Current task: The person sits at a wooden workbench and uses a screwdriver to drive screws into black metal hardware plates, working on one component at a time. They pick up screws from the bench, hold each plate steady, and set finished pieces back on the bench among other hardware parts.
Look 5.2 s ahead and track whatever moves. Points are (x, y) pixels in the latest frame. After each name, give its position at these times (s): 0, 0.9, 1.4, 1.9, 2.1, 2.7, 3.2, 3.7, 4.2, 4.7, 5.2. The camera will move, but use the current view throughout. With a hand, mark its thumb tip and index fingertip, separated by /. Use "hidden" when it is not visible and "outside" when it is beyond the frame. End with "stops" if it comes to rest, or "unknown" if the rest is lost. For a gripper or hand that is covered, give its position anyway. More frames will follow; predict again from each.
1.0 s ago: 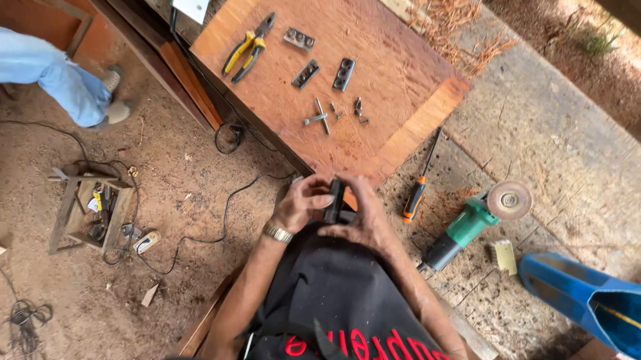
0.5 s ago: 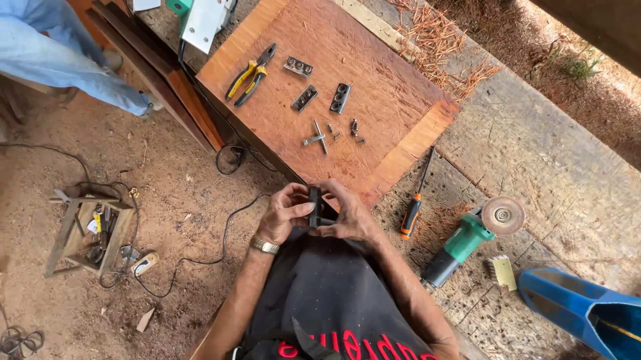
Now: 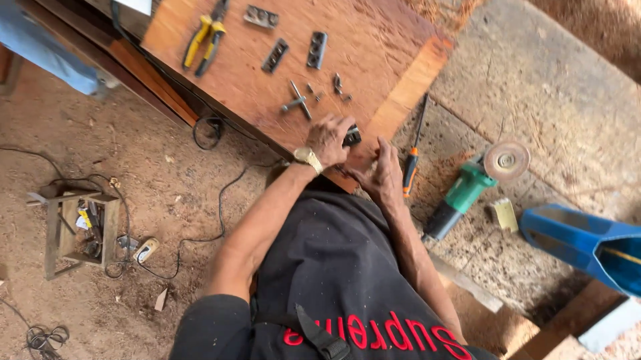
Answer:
black metal blade holder block: (350, 136) (359, 141) (359, 141) (359, 141) (359, 141) (359, 141) (364, 130) (377, 134) (379, 134) (373, 138) (367, 140)
left hand: (347, 145)/(348, 125) outside (361, 271)/(355, 255) (306, 222)/(285, 215) (328, 185)/(315, 176) (321, 162)/(319, 149) (339, 151)/(339, 133) (361, 145)/(365, 132) (360, 142)/(367, 131) (356, 147)/(363, 132) (354, 151)/(364, 133)
right hand: (348, 175)/(383, 138) (341, 163)/(374, 132) (339, 159)/(380, 130) (344, 154)/(378, 132) (342, 155)/(381, 131) (351, 147)/(388, 127) (345, 141)/(380, 127) (353, 147)/(391, 131) (351, 146)/(384, 135) (347, 146)/(383, 135) (345, 149)/(381, 137)

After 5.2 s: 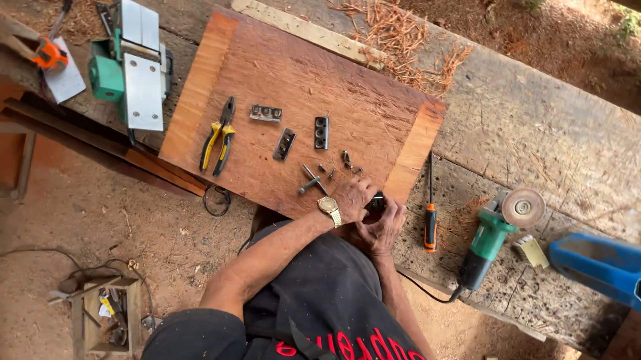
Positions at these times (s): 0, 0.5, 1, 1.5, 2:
left hand: (364, 210)/(370, 192) (314, 211)/(319, 205) (249, 199)/(255, 212) (254, 206)/(255, 219) (209, 286)/(214, 293)
right hand: (356, 210)/(387, 194) (353, 211)/(386, 193) (360, 216)/(398, 199) (351, 216)/(392, 202) (343, 203)/(383, 188)

